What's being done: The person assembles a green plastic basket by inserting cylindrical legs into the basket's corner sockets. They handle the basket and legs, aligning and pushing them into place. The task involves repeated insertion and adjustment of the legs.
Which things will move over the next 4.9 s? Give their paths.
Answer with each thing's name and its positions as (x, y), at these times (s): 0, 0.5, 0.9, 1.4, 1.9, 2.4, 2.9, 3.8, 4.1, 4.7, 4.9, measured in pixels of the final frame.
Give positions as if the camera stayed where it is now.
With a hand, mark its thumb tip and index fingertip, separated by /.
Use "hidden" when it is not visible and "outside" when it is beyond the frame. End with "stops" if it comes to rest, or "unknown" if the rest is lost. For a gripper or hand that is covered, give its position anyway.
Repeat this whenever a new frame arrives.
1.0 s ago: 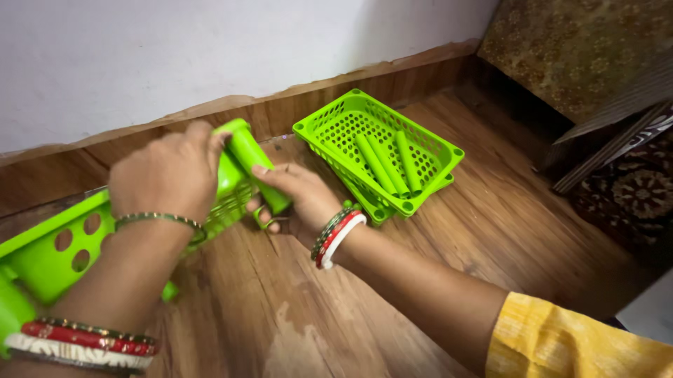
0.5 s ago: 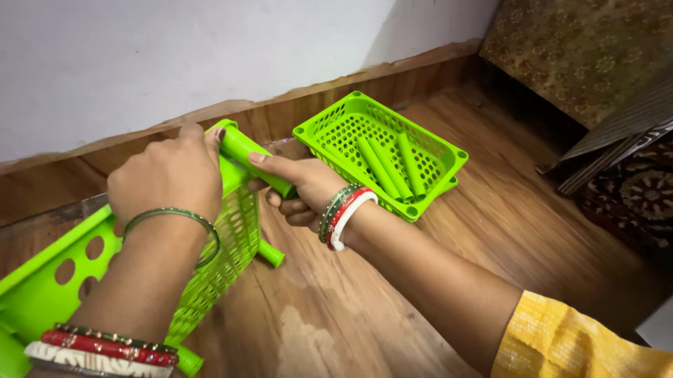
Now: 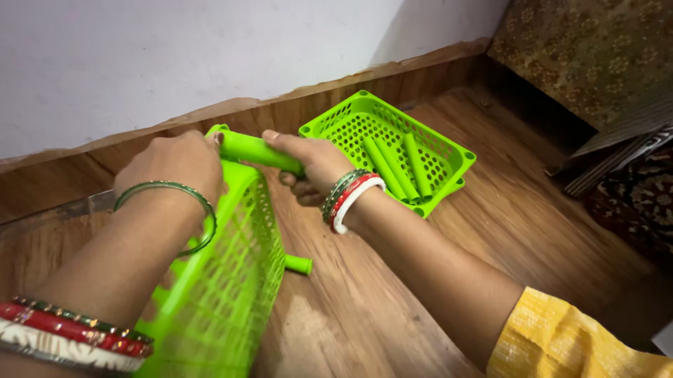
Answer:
large green perforated basket: (205, 273) (199, 269) (205, 269) (209, 266) (211, 265) (216, 263) (215, 263) (219, 260) stops
left hand: (212, 133)/(201, 167) (230, 160)/(225, 121) (226, 161)/(225, 124) (222, 157)/(214, 123) (220, 159)/(219, 126) (220, 158)/(213, 120) stops
right hand: (268, 131)/(263, 159) (266, 139)/(277, 167) (265, 146)/(278, 165) (241, 113)/(266, 165) (257, 106)/(277, 142) (254, 120)/(270, 156) (247, 161)/(274, 157) (257, 147)/(267, 142) (256, 145)/(269, 132) (264, 161)/(271, 129) (264, 167)/(272, 128)

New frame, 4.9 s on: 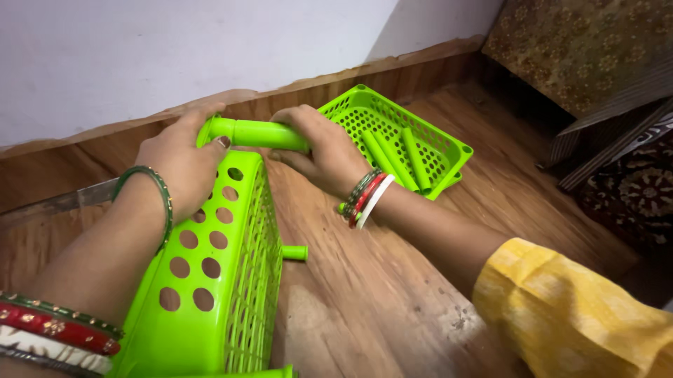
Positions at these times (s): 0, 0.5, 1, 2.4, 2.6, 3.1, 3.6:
green cylindrical leg: (272, 135) (273, 134) (285, 134) (319, 119) (348, 132) (391, 228) (392, 263)
left hand: (224, 145)/(218, 110) (225, 144)/(218, 109) (221, 146)/(217, 111) (308, 132)/(291, 73) (333, 140)/(318, 98) (362, 201)/(348, 205) (363, 269)/(352, 270)
right hand: (266, 160)/(274, 120) (275, 131)/(288, 131) (287, 153)/(298, 121) (336, 109)/(324, 119) (365, 134)/(367, 133) (397, 236)/(395, 225) (396, 273)/(401, 263)

